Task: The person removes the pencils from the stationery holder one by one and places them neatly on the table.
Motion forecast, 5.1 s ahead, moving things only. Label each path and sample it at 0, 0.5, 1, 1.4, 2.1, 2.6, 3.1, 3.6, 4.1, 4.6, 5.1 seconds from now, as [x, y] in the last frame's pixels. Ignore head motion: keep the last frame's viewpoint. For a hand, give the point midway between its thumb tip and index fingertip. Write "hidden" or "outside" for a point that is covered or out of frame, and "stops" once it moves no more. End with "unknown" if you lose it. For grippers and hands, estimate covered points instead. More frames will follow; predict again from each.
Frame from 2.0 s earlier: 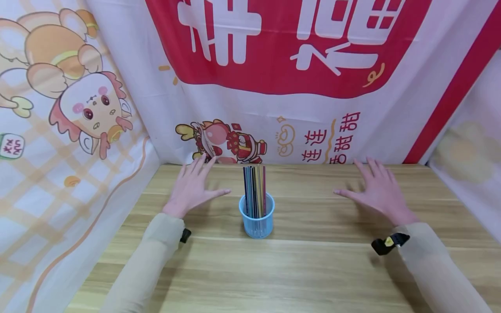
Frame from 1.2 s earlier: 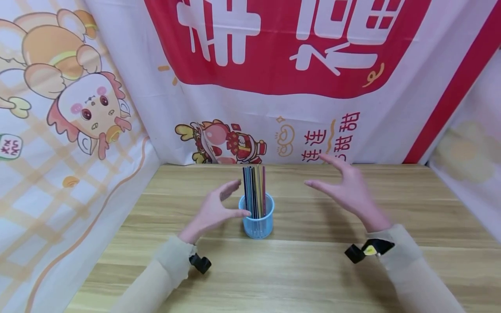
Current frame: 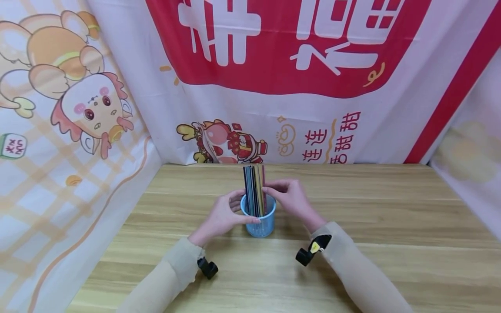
red pencil: [265, 190] [266, 190] [270, 184] [280, 167] [288, 160] [288, 172] [290, 194] [287, 200] [286, 199] [285, 204] [285, 204]
right hand: [259, 187] [260, 184] [264, 176] [278, 158] [289, 149] [288, 158] [286, 181] [285, 187] [285, 187] [287, 184] [269, 170]

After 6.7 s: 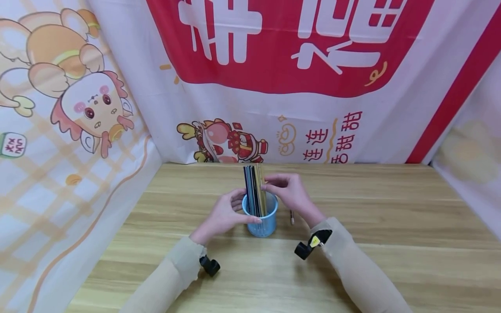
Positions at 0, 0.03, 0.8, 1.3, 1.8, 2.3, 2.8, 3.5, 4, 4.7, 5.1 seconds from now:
yellow pencil: [264, 190] [263, 190] [266, 186] [269, 179] [278, 165] [288, 159] [300, 160] [299, 185] [296, 195] [296, 201] [294, 200]
right hand: [259, 183] [259, 182] [263, 175] [269, 164] [280, 155] [293, 147] [302, 147] [298, 166] [295, 179] [293, 186] [292, 186]

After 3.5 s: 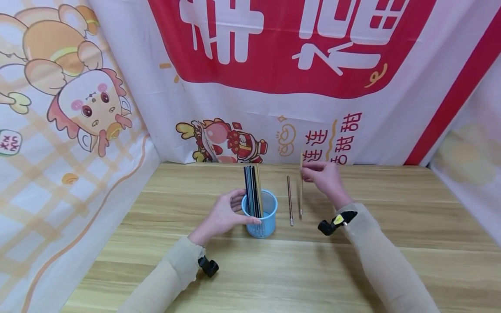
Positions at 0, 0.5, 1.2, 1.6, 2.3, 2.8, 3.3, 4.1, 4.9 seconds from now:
yellow pencil: [301, 186] [298, 195] [298, 202] [297, 200] [295, 200] [298, 208] stops
right hand: [298, 167] [295, 179] [293, 187] [291, 186] [292, 185] [292, 173] [287, 162] [263, 174] [256, 183]

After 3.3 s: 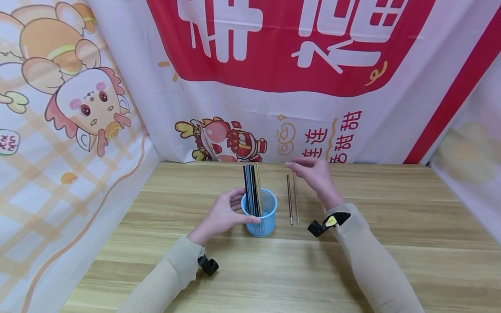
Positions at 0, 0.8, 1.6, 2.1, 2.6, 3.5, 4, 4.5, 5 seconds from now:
yellow pencil: [259, 190] [259, 190] [259, 190] [259, 190] [261, 189] [265, 186] [272, 182] [287, 166] [305, 157]
right hand: [286, 161] [263, 173] [255, 182] [256, 182] [257, 180] [263, 175] [271, 165] [290, 149] [311, 141]

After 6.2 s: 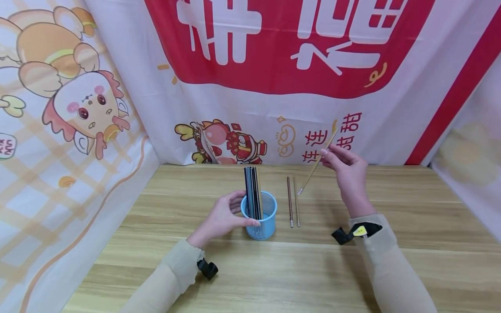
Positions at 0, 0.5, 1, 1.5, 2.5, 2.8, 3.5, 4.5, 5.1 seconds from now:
yellow pencil: [319, 162] [319, 162] [312, 186] [306, 195] [304, 202] [304, 201] [304, 206] stops
right hand: [321, 147] [320, 150] [310, 167] [301, 180] [298, 188] [298, 188] [299, 180] [285, 161] [266, 173]

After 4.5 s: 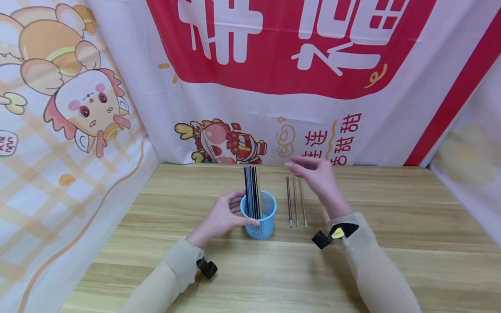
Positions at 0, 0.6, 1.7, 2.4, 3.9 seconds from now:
yellow pencil: [258, 192] [258, 192] [258, 192] [260, 191] [284, 175]
right hand: [285, 161] [266, 173] [254, 186] [256, 181] [285, 156]

